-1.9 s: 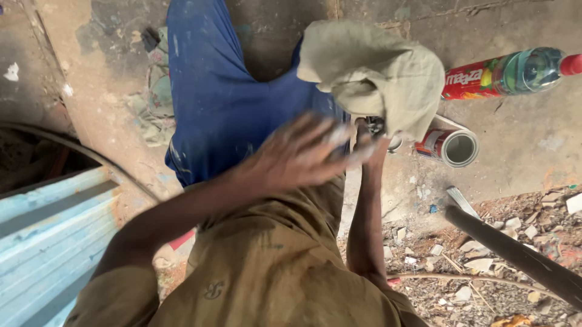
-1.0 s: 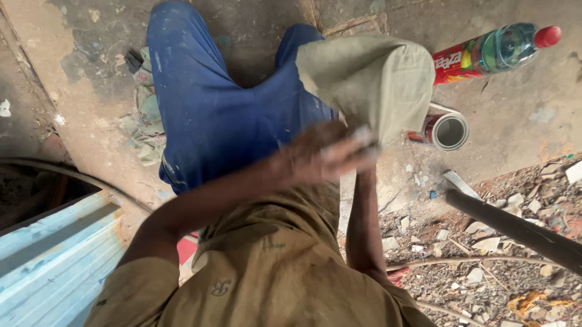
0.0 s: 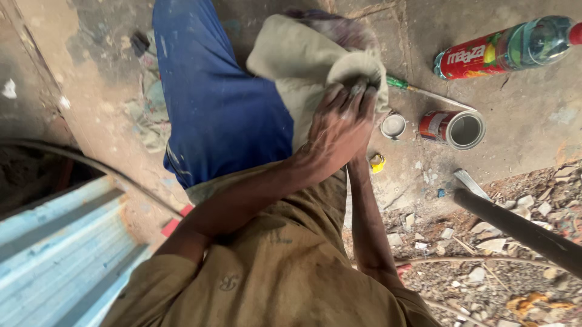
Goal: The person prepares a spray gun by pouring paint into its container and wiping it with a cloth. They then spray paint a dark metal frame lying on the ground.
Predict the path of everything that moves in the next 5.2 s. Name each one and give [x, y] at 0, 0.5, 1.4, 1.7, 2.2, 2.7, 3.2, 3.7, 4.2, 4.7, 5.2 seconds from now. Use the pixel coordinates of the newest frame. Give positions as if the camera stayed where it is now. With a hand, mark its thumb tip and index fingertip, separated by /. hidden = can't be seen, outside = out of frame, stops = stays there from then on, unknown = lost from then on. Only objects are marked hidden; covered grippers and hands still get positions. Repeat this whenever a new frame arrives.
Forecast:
pale green cloth with purple print: [314, 68] [331, 74] [343, 56] [341, 60] [331, 67] [330, 66] [328, 63] [333, 69] [334, 72] [351, 87] [356, 112]
left hand: [379, 111]/[370, 87] [390, 149]/[363, 114] [399, 135]/[363, 100] [368, 131]/[353, 106] [344, 118]/[348, 94] [345, 89]/[351, 71] [342, 102]/[355, 92] [337, 97]/[346, 74] [339, 101]/[350, 82] [341, 88]/[354, 71] [335, 182]/[399, 126]
right hand: [345, 102]/[362, 90] [341, 113]/[352, 102] [343, 107]/[359, 101] [341, 117]/[353, 108] [332, 114]/[343, 101] [330, 119]/[344, 104] [330, 119]/[345, 107] [332, 115]/[351, 100] [330, 111]/[356, 95] [330, 113]/[348, 100] [342, 131]/[351, 117]

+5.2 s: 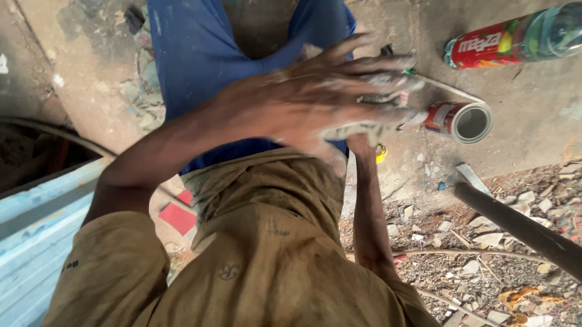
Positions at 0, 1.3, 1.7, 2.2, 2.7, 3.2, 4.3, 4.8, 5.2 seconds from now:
pale green cloth with purple print: [359, 100] [350, 123] [349, 103] [323, 83] [324, 104] [302, 96] [346, 119] [372, 112] [380, 108]
spray gun with paint cup: hidden hidden hidden [347, 122] [340, 96] [323, 109] [352, 140] [371, 121] [377, 116]
open red paint can: [460, 121] [460, 121] [460, 121] [460, 121] [460, 121] [460, 121] [450, 129] [472, 113] [479, 117]
left hand: [334, 173]/[402, 119] [347, 154]/[374, 75] [350, 153]/[355, 47] [344, 109]/[318, 21] [334, 119]/[334, 40] [311, 116]/[310, 48] [333, 142]/[371, 72] [370, 141]/[390, 77] [391, 119]/[407, 42]
right hand: [344, 119]/[354, 104] [358, 160]/[358, 147] [366, 127]/[371, 124] [324, 132]/[323, 124] [335, 67]/[344, 45] [348, 83]/[368, 41] [419, 126]/[467, 142] [443, 117]/[506, 121] [441, 129]/[525, 118]

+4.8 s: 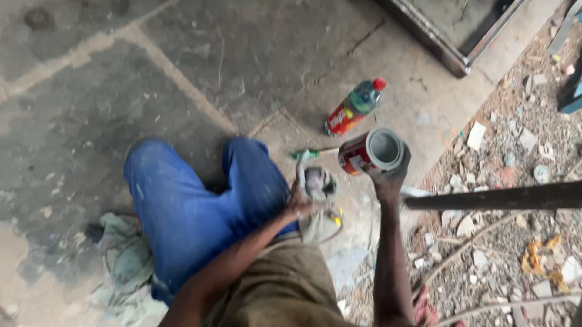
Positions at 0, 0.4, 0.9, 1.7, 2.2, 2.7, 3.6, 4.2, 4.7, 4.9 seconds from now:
pale green cloth with purple print: [316, 189] [319, 183] [347, 187] [353, 189] stops
spray gun with paint cup: [320, 195] [322, 190] [349, 191] [354, 191] stops
open red paint can: [373, 152] [375, 152] [381, 172] [394, 169] [401, 166] [406, 164] [403, 163] [402, 164] [383, 173] [383, 181]
left hand: [330, 210]/[311, 161] [333, 186]/[305, 136] [355, 204]/[341, 156] [361, 207]/[342, 151] stops
right hand: [362, 163]/[397, 143] [364, 171]/[402, 136] [370, 187]/[412, 159] [373, 187]/[409, 162] [378, 186]/[416, 163] [384, 185]/[421, 161] [384, 186]/[414, 161] [385, 185]/[407, 164] [374, 190]/[425, 162] [373, 200]/[426, 175]

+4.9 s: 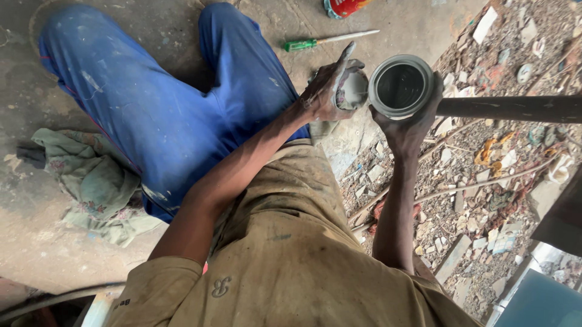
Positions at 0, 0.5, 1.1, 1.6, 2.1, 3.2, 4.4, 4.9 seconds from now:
pale green cloth with purple print: [351, 93] [335, 99] [313, 119] [327, 111] [319, 102] [311, 88] [337, 95] [338, 92]
spray gun with paint cup: [352, 94] [337, 100] [314, 121] [329, 112] [317, 105] [327, 91] [346, 92] [349, 86]
open red paint can: [402, 86] [386, 95] [379, 57] stops
left hand: [353, 110]/[348, 42] [340, 118]/[330, 50] [318, 141]/[302, 76] [327, 139]/[315, 71] [328, 122]/[310, 51] [196, 3]/outside [316, 70]/[333, 65] [324, 74]/[337, 64]
right hand: [373, 104]/[439, 77] [350, 112]/[411, 90] [352, 59]/[409, 60] [339, 111]/[358, 91] [304, 116]/[314, 90] [319, 111]/[318, 103] [355, 111]/[364, 76] [357, 62]/[340, 54]

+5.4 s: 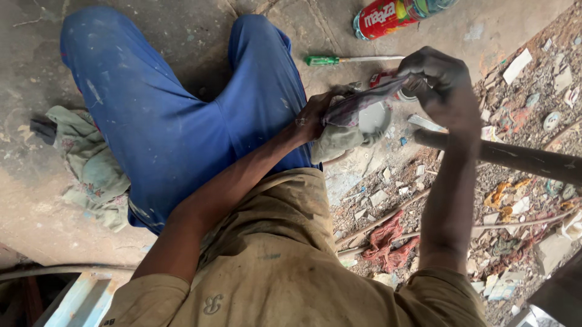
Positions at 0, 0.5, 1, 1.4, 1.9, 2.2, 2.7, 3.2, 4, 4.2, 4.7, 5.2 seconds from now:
pale green cloth with purple print: [355, 116] [353, 124] [352, 130] [351, 129] [349, 126] [346, 124] [335, 131] [371, 121] [371, 113] [352, 102] [323, 72] [357, 116]
spray gun with paint cup: [366, 114] [362, 115] [366, 115] [362, 111] [370, 110] [373, 111] [351, 105] [379, 102] [367, 99] [346, 96] [317, 62] [348, 95]
left hand: [348, 120]/[351, 91] [347, 119]/[351, 90] [342, 102]/[353, 94] [341, 102]/[353, 96] [344, 96]/[358, 90] [344, 97]/[356, 87] [352, 98]/[361, 79] [365, 110]/[368, 81] [361, 110]/[360, 76] [345, 102]/[345, 72] [319, 67]/[319, 42] [346, 113]/[344, 71]
right hand: [414, 81]/[401, 75] [414, 117]/[409, 121] [379, 170]/[379, 167] [393, 125]/[392, 103] [379, 145]/[375, 142] [367, 167]/[377, 158] [350, 120]/[359, 93] [374, 138]/[376, 129] [351, 134]/[356, 120] [318, 119]/[324, 116] [298, 106]/[300, 90] [369, 137]/[363, 135]

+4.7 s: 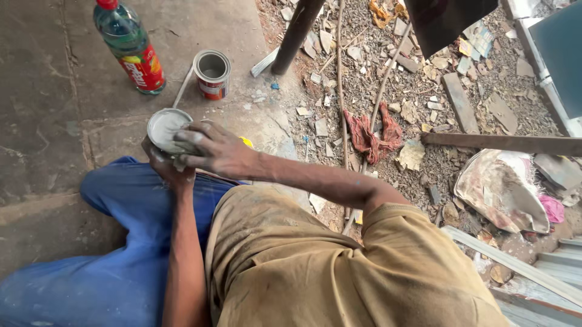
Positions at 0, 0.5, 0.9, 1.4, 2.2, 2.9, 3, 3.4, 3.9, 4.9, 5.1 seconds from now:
pale green cloth with purple print: [175, 134] [241, 112] [240, 114] [245, 104] [252, 96] [254, 87] [254, 86] [257, 85] [259, 77] [260, 71] [263, 71]
spray gun with paint cup: [169, 133] [216, 113] [222, 104] [233, 98] [234, 91] [244, 83] [246, 81] [246, 78] stops
left hand: [173, 134]/[153, 123] [233, 122]/[193, 109] [237, 114]/[201, 102] [254, 111]/[208, 96] [257, 107]/[207, 90] [268, 100]/[215, 80] [268, 99]/[219, 78] [270, 97]/[218, 74] stops
right hand: [197, 167]/[182, 161] [264, 110]/[260, 114] [239, 116]/[248, 110] [249, 99]/[243, 94] [253, 100]/[250, 93] [246, 76]/[254, 70] [244, 73]/[251, 67] [246, 78]/[243, 72] [240, 64]/[249, 59] [247, 65]/[246, 57] [249, 70]/[247, 59]

